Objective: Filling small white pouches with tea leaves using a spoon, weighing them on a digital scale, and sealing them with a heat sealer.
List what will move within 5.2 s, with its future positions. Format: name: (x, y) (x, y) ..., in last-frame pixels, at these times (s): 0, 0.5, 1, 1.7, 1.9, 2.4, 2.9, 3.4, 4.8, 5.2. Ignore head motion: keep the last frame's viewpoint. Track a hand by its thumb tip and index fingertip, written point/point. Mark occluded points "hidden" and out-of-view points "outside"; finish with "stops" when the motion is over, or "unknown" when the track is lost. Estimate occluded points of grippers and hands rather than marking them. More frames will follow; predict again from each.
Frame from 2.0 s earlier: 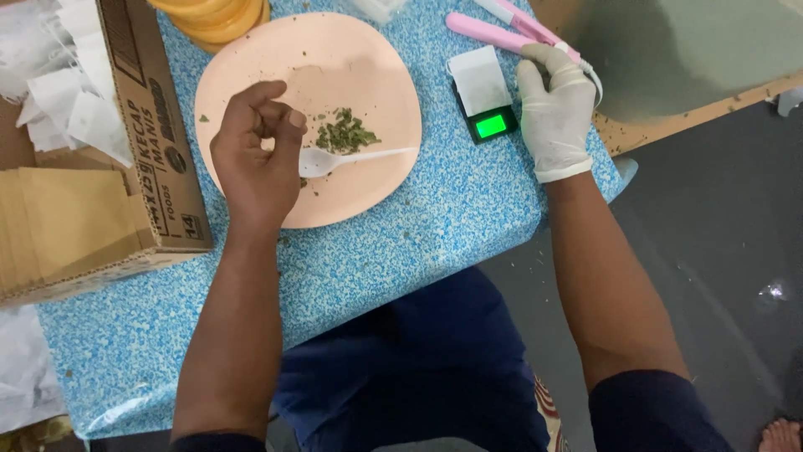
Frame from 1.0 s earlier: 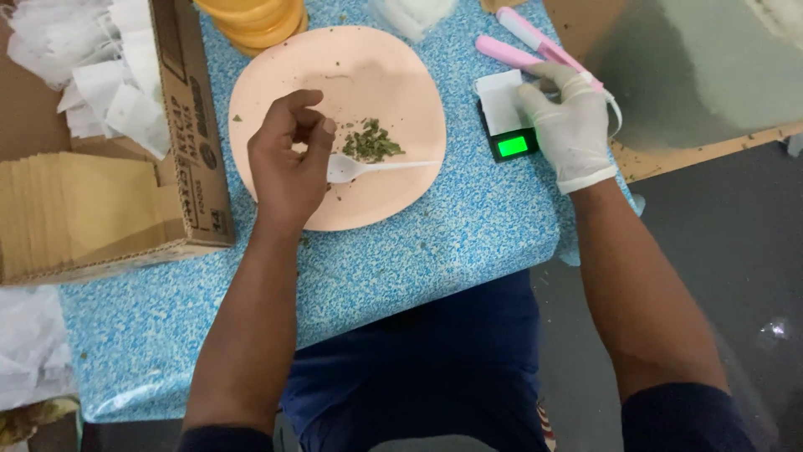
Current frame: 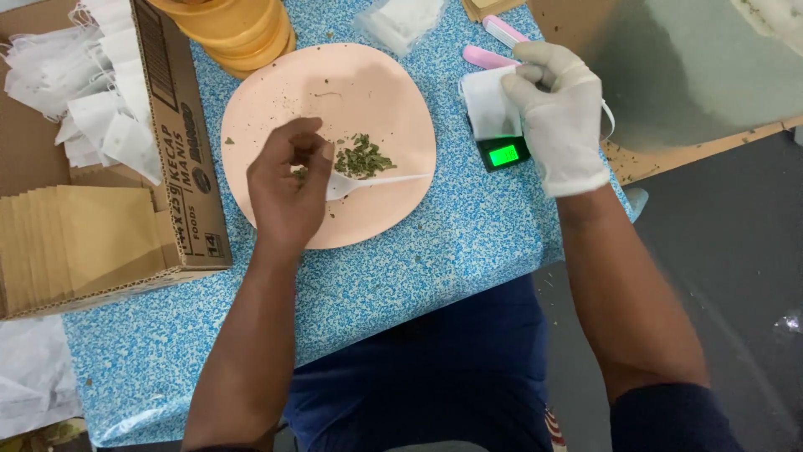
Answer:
white tea pouch: (492, 104) (367, 152) (324, 145) (326, 146) (326, 146) (326, 145) (326, 143) (326, 144) (353, 155) (409, 130)
left hand: (326, 148)/(318, 124) (371, 182)/(360, 148) (332, 151)/(318, 135) (335, 150)/(323, 137) (333, 150)/(321, 138) (333, 150)/(322, 135) (333, 149)/(321, 136) (334, 150)/(321, 138) (361, 164)/(351, 149) (356, 161)/(344, 130)
right hand: (511, 79)/(516, 53) (392, 140)/(393, 104) (517, 109)/(501, 90) (519, 122)/(503, 100) (518, 122)/(504, 100) (517, 120)/(503, 103) (540, 117)/(550, 66) (532, 145)/(521, 83) (370, 172)/(375, 141) (425, 152)/(427, 110)

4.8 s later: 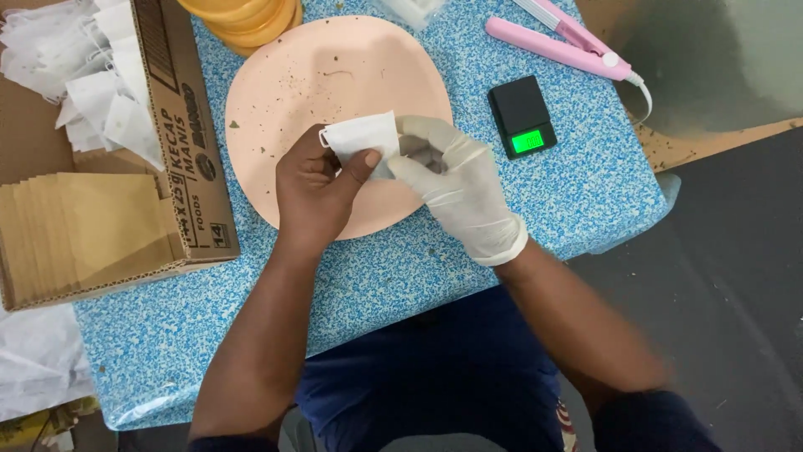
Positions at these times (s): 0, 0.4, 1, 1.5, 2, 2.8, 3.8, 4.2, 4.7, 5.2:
white tea pouch: (365, 142) (426, 115) (526, 89) (523, 98) stops
left hand: (373, 152)/(363, 136) (368, 150)/(355, 116) (368, 151)/(361, 124) (367, 151)/(359, 123) (364, 149)/(355, 121) (364, 149)/(358, 122) stops
right hand: (383, 162)/(389, 126) (443, 140)/(447, 93) (542, 106)/(542, 65) (575, 77)/(563, 58) (590, 75)/(584, 56) (593, 74)/(586, 54) (591, 77)/(585, 58) (591, 76)/(584, 58) (586, 77)/(578, 59) (584, 79)/(576, 60)

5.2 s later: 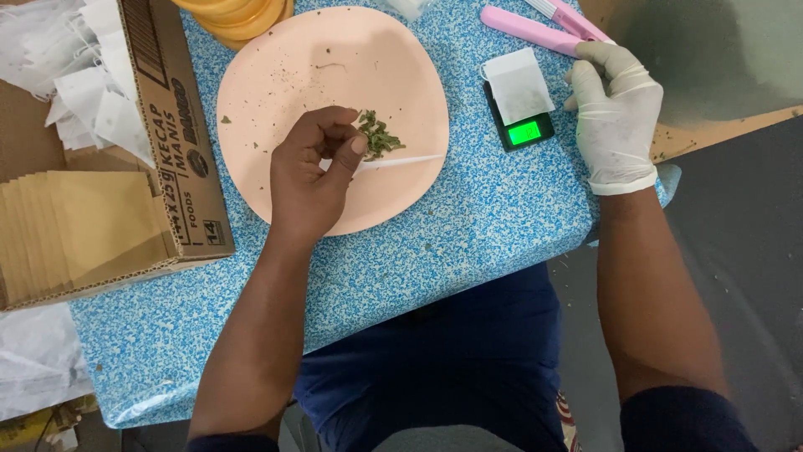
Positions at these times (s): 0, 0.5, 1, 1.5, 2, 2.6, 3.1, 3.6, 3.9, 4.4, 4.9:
white tea pouch: (518, 87) (518, 87) (518, 87) (518, 87) (517, 86) (520, 84) (531, 51) (313, 93) (263, 93) (241, 89) (233, 93)
white plastic spoon: (378, 163) (378, 163) (378, 163) (378, 163) (378, 163) (378, 163) (378, 163) (378, 163) (378, 163) (377, 163) (384, 143)
left hand: (359, 141)/(353, 118) (360, 142)/(354, 118) (360, 141)/(354, 119) (359, 142)/(355, 118) (361, 141)/(355, 119) (360, 142)/(356, 119) (359, 139)/(356, 118) (307, 125)/(307, 82) (271, 111)/(269, 133) (233, 103)/(226, 135) (210, 102)/(212, 142)
right hand: (580, 65)/(572, 46) (579, 65)/(570, 46) (577, 66)/(571, 48) (570, 68)/(563, 49) (542, 84)/(549, 62) (547, 88)/(553, 59) (544, 70)/(561, 39) (357, 107)/(334, 81) (311, 112)/(292, 81) (362, 151)/(354, 137) (368, 142)/(370, 136)

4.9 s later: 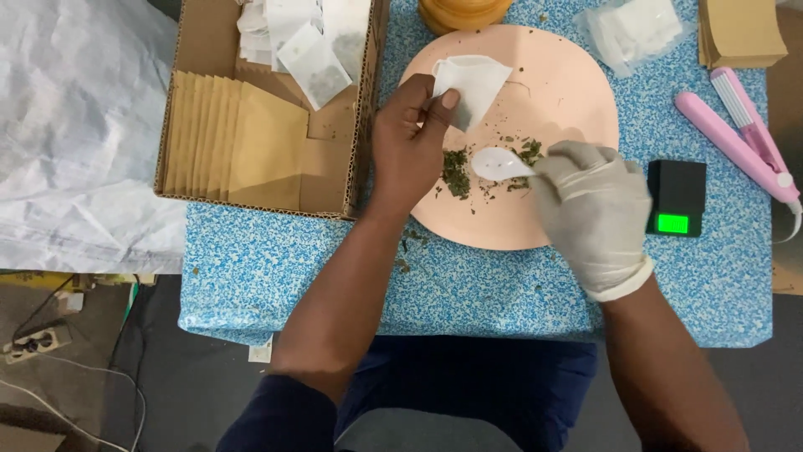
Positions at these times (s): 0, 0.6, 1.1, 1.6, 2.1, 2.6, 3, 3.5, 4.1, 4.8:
white tea pouch: (470, 90) (461, 85) (463, 85) (466, 80) (480, 117) (484, 148) (495, 124) (496, 129) (510, 155) (514, 157)
white plastic spoon: (523, 169) (516, 133) (498, 160) (498, 174) (526, 171) (511, 182) (528, 177) (563, 176) (599, 136) (589, 134)
left hand: (449, 92)/(423, 124) (441, 87)/(428, 120) (442, 87)/(429, 122) (444, 86)/(418, 120) (465, 110)/(439, 129) (470, 137)/(467, 151) (479, 120)/(467, 129) (481, 121)/(456, 134) (499, 140)/(494, 153) (503, 138)/(488, 162)
right hand: (535, 172)/(538, 167) (568, 150)/(550, 151) (517, 159)/(520, 167) (514, 170)/(503, 174) (538, 174)/(540, 175) (512, 186)/(520, 189) (538, 175)/(535, 167) (582, 179)/(568, 181) (625, 143)/(617, 131) (616, 135)/(608, 132)

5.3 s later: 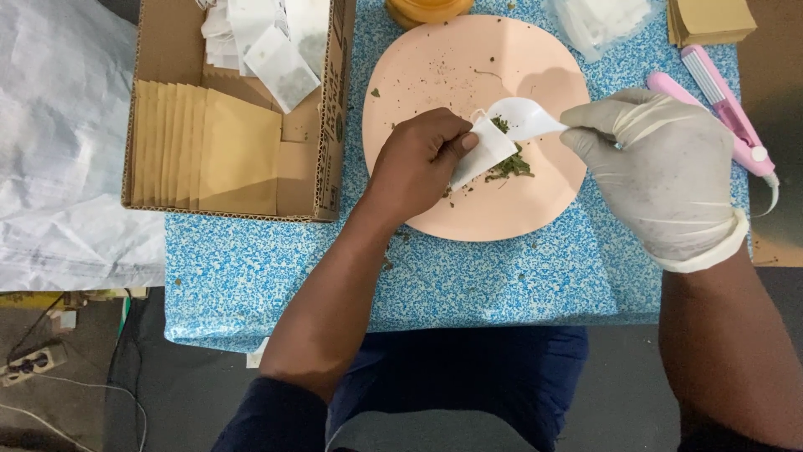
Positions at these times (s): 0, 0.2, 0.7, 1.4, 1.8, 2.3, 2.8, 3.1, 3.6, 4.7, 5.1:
white tea pouch: (483, 151) (484, 150) (484, 150) (483, 149) (482, 149) (481, 149) (481, 149) (480, 149) (483, 132) (487, 108) (508, 128)
white plastic spoon: (555, 124) (555, 124) (552, 125) (551, 124) (549, 123) (548, 124) (548, 125) (548, 125) (557, 121) (542, 112) (542, 112)
left hand: (472, 134)/(465, 156) (472, 135)/(466, 154) (472, 134)/(459, 158) (470, 135)/(460, 157) (469, 134)/(465, 151) (468, 134)/(466, 149) (471, 133)/(460, 156) (467, 136)/(467, 147) (464, 127)/(467, 125) (464, 114)/(478, 113) (497, 140)/(500, 123)
right hand: (573, 128)/(568, 117) (573, 129)/(569, 119) (569, 133)/(567, 115) (565, 133)/(564, 118) (562, 133)/(563, 115) (563, 134)/(560, 122) (558, 137)/(560, 122) (559, 138)/(560, 120) (572, 133)/(565, 115) (488, 137)/(505, 118) (524, 133)/(534, 127)

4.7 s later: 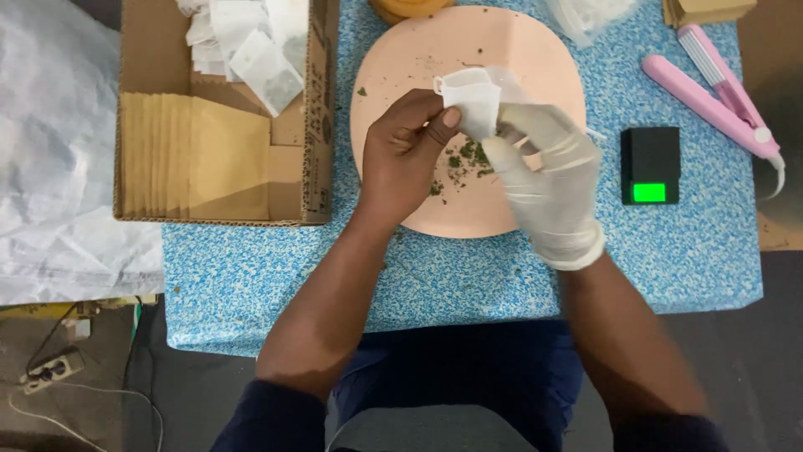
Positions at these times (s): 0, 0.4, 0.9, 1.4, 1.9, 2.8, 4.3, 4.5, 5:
white tea pouch: (470, 103) (494, 122) (486, 128) (480, 129) (474, 124) (473, 131) (478, 132) (478, 133) (492, 145)
left hand: (447, 110)/(462, 109) (484, 136)/(486, 117) (498, 146)/(486, 117) (480, 131)/(482, 121) (477, 126)/(473, 116) (479, 133)/(472, 122) (483, 134)/(479, 123) (483, 135)/(478, 123) (495, 147)/(490, 138)
right hand: (473, 133)/(490, 113) (511, 127)/(521, 120) (502, 137)/(511, 127) (562, 144)/(567, 123) (696, 174)/(671, 145) (695, 167)/(660, 151) (743, 168)/(678, 184) (733, 168)/(681, 180) (760, 190)/(692, 184)

